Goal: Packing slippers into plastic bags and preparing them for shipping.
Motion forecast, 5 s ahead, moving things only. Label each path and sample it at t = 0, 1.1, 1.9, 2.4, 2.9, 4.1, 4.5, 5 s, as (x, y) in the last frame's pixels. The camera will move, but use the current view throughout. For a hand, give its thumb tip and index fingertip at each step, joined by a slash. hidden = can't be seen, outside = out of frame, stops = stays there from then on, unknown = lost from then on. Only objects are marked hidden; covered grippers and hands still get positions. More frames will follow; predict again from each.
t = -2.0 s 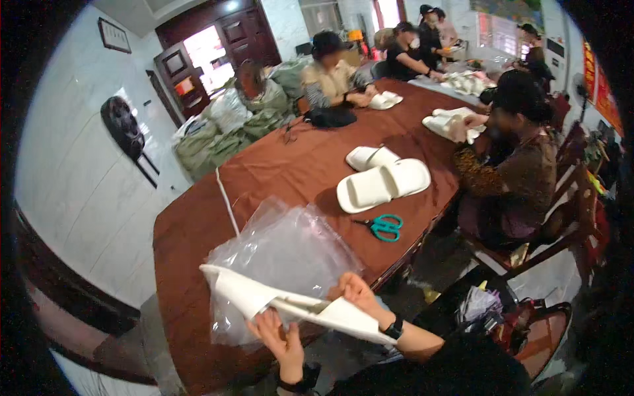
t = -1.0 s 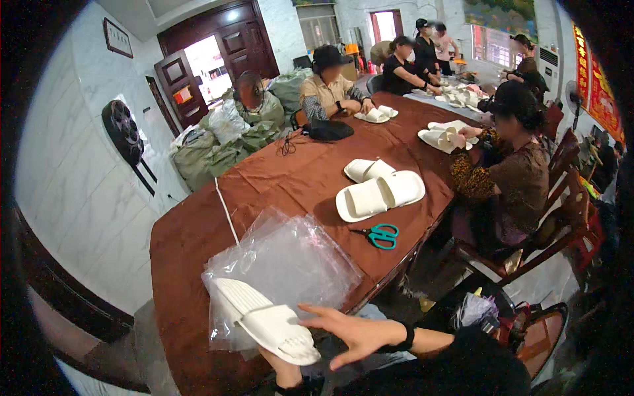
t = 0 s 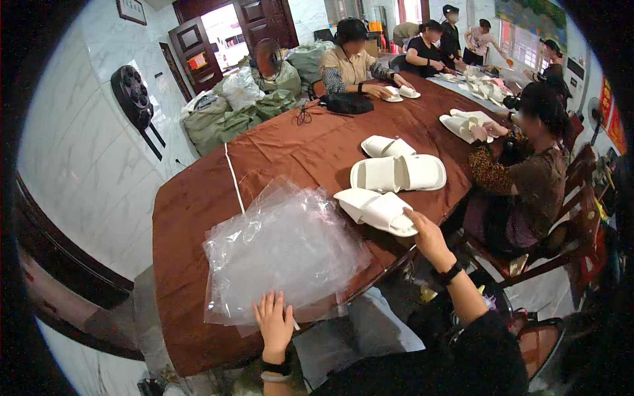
white slipper: (361, 204) (388, 148) stops
white slipper: (388, 215) (406, 161) stops
white slipper: hidden hidden hidden hidden hidden hidden outside (213, 392)
left hand: (290, 308)/(281, 295) (288, 309)/(281, 298) outside outside outside outside outside outside
right hand: (418, 230)/(408, 211) (367, 229)/(351, 203) (361, 258)/(349, 245) (364, 265)/(349, 253) (372, 275)/(362, 259) (372, 275)/(359, 258) (370, 274)/(357, 255) (327, 358)/(303, 320)

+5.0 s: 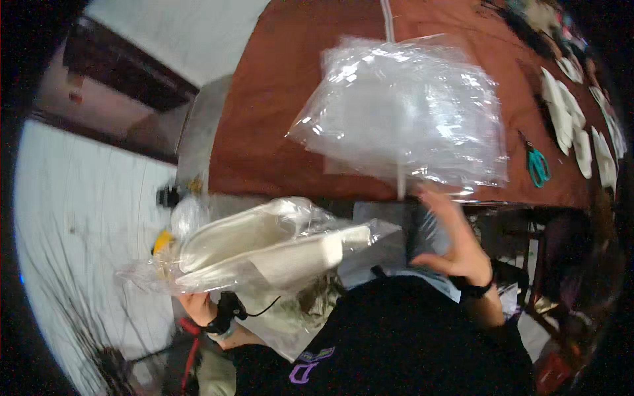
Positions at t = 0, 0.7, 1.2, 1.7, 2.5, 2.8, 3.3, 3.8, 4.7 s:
white slipper: (282, 261) (374, 143) (463, 68) (433, 128) stops
white slipper: (243, 233) outside (460, 36) (434, 90) stops
clear plastic bag: (258, 249) (385, 65) (472, 67) (439, 111) stops
left hand: (199, 283)/(188, 264) (287, 133)/(307, 115) (347, 54)/(375, 75) (364, 57)/(365, 49) unknown
right hand: (416, 259)/(426, 196) (532, 202)/(490, 110) (469, 132)/(452, 109) (447, 245)/(438, 219) (454, 278)/(466, 273) (452, 277)/(466, 271) (484, 282)/(488, 281) (524, 306)/(526, 304) (515, 312)/(524, 312)

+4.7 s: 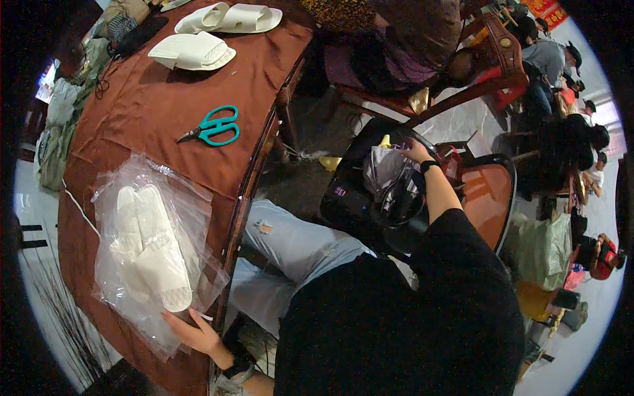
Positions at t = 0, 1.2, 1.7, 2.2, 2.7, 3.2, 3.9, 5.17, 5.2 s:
white slipper: (162, 250) (162, 250) (162, 250) (162, 250) (162, 250) (179, 286) (180, 274) (160, 291) (160, 291)
white slipper: (130, 243) (130, 243) (130, 243) (130, 243) (130, 243) (141, 264) (148, 249) (156, 246) (156, 246)
clear plastic bag: (151, 241) (151, 241) (138, 260) (154, 272) (168, 257) (161, 263) (158, 249) (153, 277) (153, 277)
left hand: (188, 310)/(164, 311) (195, 312)/(166, 314) (183, 316)/(163, 319) (182, 323)/(161, 329) (181, 322)/(168, 314) (185, 310)/(175, 309) (175, 317)/(169, 315) (179, 318)/(160, 325) (179, 320)/(160, 327)
right hand: (401, 147)/(407, 134) (185, 174)/(173, 157) (97, 201)/(104, 205) (151, 212)/(156, 221) (192, 214)/(184, 222) (176, 283)/(175, 277) (169, 279)/(164, 287) (167, 268)/(149, 265) (171, 263)/(151, 259)

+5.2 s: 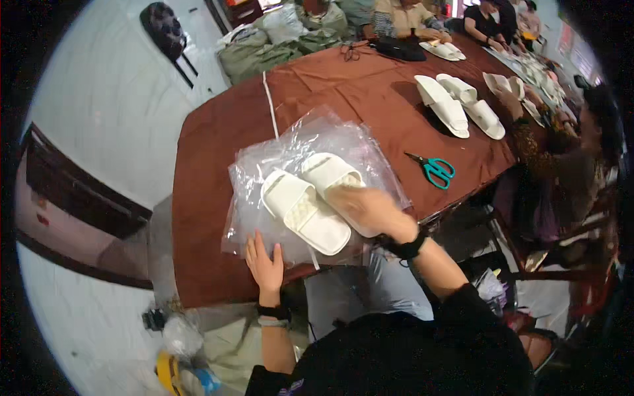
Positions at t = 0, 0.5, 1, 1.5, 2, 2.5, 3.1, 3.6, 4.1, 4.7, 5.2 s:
white slipper: (433, 96) (433, 96) (433, 96) (433, 96) (433, 96) (433, 96) (433, 96) (433, 96) (433, 96) (452, 113) (436, 89)
white slipper: (451, 116) (451, 116) (451, 116) (451, 116) (451, 116) (451, 116) (451, 116) (451, 116) (451, 116) (459, 124) (448, 103)
white slipper: (305, 212) (305, 212) (305, 212) (305, 212) (305, 212) (305, 212) (312, 218) (304, 194) (317, 214) (427, 116) (427, 116)
white slipper: (340, 184) (340, 184) (340, 184) (340, 184) (340, 184) (340, 184) (372, 179) (394, 227) (354, 253) (446, 120) (446, 120)
teal-handled scissors: (434, 169) (431, 171) (386, 230) (356, 231) (430, 161) stops
left hand: (277, 245)/(255, 232) (321, 231)/(315, 211) (323, 222)/(320, 221) (315, 236)/(311, 233) (256, 333)/(252, 330) (260, 285)/(248, 274) (306, 211)/(286, 185) (290, 212)/(259, 196) (332, 240)/(293, 212) (301, 247)/(291, 231) (300, 248)/(290, 232)
right hand: (344, 211)/(334, 194) (437, 178)/(442, 161) (386, 237)/(377, 219) (348, 230)/(342, 231) (430, 164)/(435, 145) (364, 202)/(355, 195) (397, 181)/(381, 162) (438, 217)/(417, 206) (365, 222)/(359, 216) (431, 95)/(426, 80) (414, 139)/(423, 127)

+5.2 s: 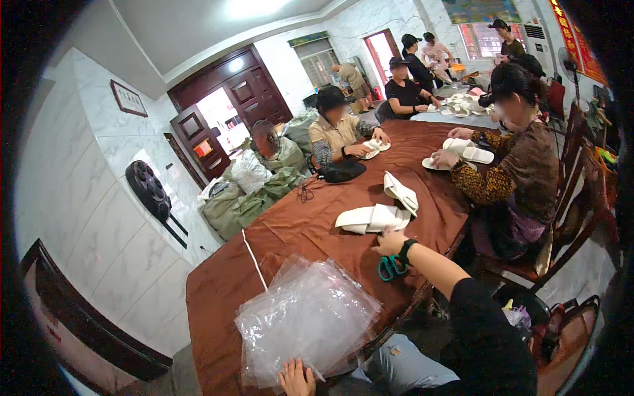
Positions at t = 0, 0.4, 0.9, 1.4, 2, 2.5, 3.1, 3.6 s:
left hand: (310, 371)/(298, 361) (314, 372)/(303, 362) outside outside outside outside outside outside
right hand: (374, 251)/(379, 236) (349, 289)/(341, 273) (349, 325)/(337, 315) (349, 329)/(337, 317) (352, 343)/(340, 329) (364, 349)/(348, 340) (360, 360)/(344, 351) outside/(299, 371)

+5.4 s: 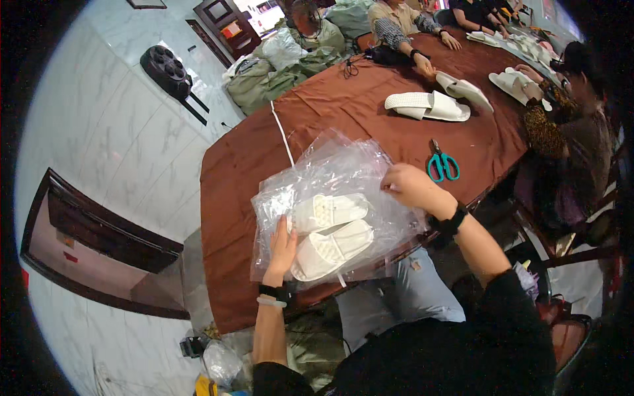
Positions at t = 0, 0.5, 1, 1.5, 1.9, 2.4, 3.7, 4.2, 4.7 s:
white slipper: (333, 250) (333, 250) (333, 250) (358, 241) (368, 233) (348, 229) (362, 226) stops
white slipper: (329, 212) (329, 212) (329, 212) (349, 203) (358, 195) (345, 192) (353, 190) (353, 195) (350, 196)
clear plastic bag: (337, 226) (328, 228) (331, 229) (348, 219) (356, 212) (337, 217) hidden (348, 217) (345, 221)
left hand: (294, 230)/(284, 218) (296, 240)/(290, 227) (294, 238)/(287, 227) (312, 246)/(293, 228) (321, 256)/(298, 226) (312, 256)/(292, 237) unknown
right hand: (388, 190)/(390, 181) (351, 217)/(335, 211) (325, 249)/(317, 244) (356, 229)/(346, 226) (367, 219)/(361, 216) (358, 216)/(346, 214) (369, 207)/(364, 206) (405, 189)/(392, 167) (361, 219)/(352, 205)

